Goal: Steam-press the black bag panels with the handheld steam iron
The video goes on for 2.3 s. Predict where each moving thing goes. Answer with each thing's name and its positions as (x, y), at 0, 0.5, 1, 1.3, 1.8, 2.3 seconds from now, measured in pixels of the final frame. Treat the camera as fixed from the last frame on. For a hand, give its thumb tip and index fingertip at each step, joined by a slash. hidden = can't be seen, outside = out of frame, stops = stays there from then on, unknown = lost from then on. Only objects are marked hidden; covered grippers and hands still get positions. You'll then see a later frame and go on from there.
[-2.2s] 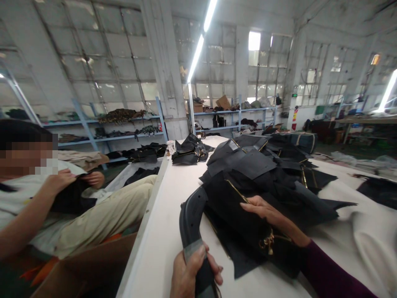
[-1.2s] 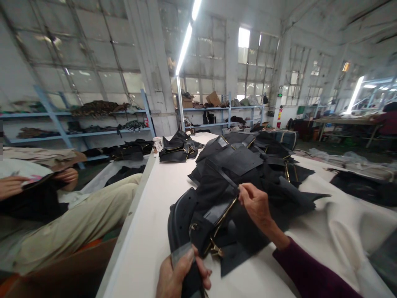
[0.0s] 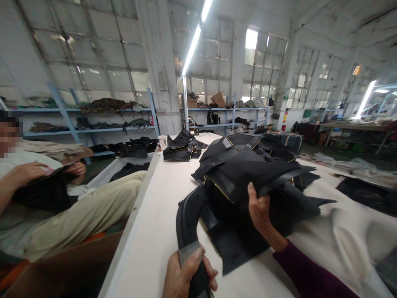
black handheld steam iron: (189, 234) (188, 236) (191, 237) (193, 237) (200, 242) (202, 242)
black bag panel with gold zipper: (248, 180) (240, 215) (230, 219) (237, 228) (249, 237) (251, 242)
left hand: (203, 244)/(205, 253) (202, 243)/(208, 263) (202, 242)/(210, 269) (205, 245)/(213, 273) (218, 255)/(220, 292) (216, 253)/(218, 283)
right hand: (241, 186)/(235, 185) (225, 283)/outside (207, 185)/(206, 179) (211, 186)/(213, 187) (213, 187)/(219, 189) (223, 199)/(231, 202)

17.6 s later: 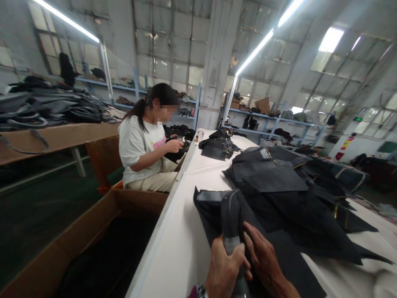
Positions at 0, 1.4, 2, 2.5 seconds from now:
black handheld steam iron: (231, 232) outside outside outside
black bag panel with gold zipper: (251, 228) (267, 256) (273, 277) (249, 268)
left hand: (245, 241)/(244, 250) (294, 282)/(291, 297) outside outside

